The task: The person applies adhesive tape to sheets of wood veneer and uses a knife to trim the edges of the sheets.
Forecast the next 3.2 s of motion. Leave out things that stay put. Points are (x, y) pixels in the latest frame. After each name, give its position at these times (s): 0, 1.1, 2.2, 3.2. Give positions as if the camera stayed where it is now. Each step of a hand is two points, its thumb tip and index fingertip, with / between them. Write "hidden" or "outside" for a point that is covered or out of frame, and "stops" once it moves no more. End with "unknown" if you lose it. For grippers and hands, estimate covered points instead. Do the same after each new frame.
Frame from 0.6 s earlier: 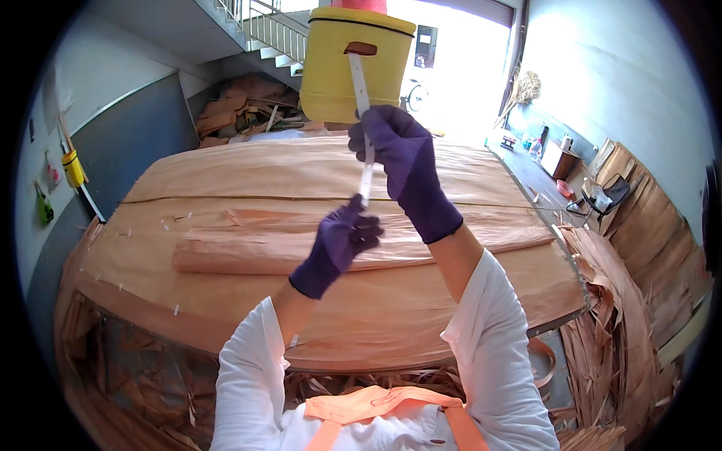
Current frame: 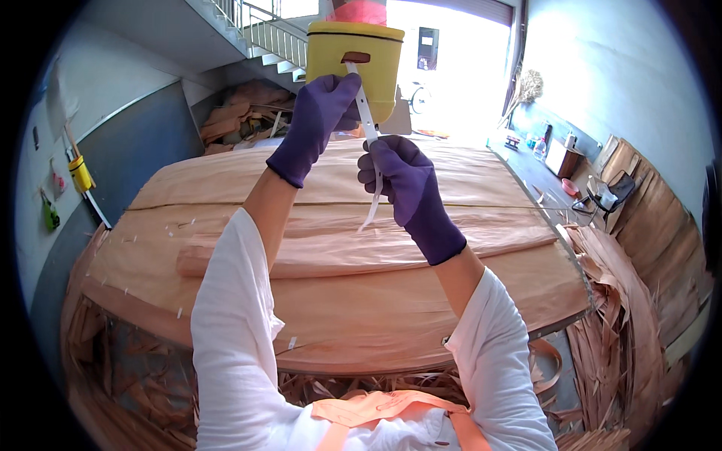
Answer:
white perforated tape strip: (373, 152) (440, 299) (346, 358) (324, 362)
left hand: (354, 75)/(357, 90) (238, 200)/(242, 205) (325, 376)/(315, 358) (310, 370)/(300, 345)
right hand: (379, 146)/(369, 149) (447, 308)/(436, 302) (351, 359)/(347, 360) (325, 362)/(323, 363)

